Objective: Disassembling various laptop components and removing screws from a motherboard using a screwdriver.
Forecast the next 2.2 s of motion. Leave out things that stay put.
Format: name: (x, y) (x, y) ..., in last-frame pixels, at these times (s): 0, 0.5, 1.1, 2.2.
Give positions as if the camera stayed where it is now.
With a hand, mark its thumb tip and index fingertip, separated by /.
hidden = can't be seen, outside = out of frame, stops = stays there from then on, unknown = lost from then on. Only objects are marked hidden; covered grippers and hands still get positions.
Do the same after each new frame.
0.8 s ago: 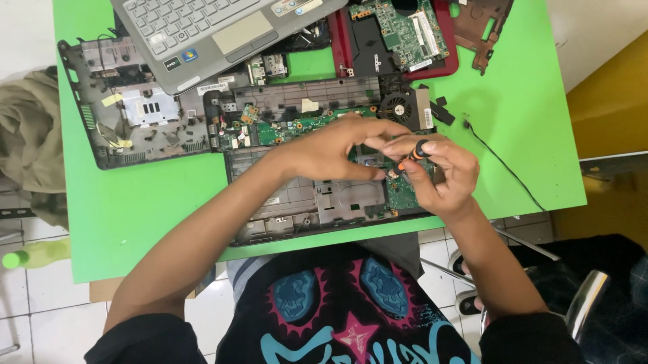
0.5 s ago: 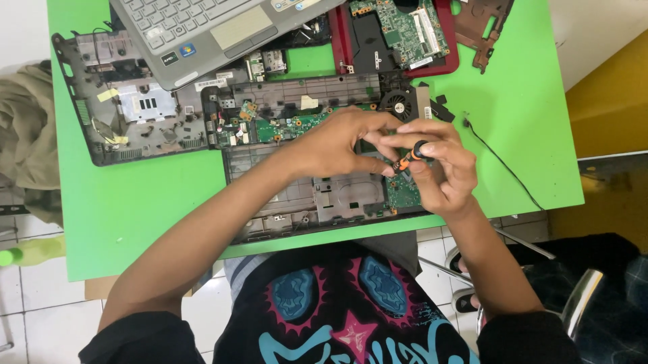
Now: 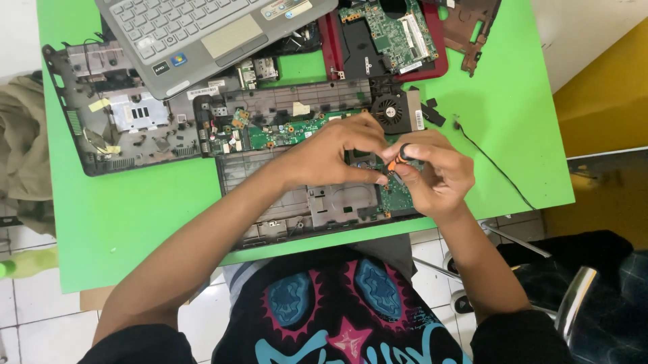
right hand: (396, 163)/(407, 153) (403, 159)/(421, 147) (399, 158)/(420, 143) (402, 154)/(414, 131)

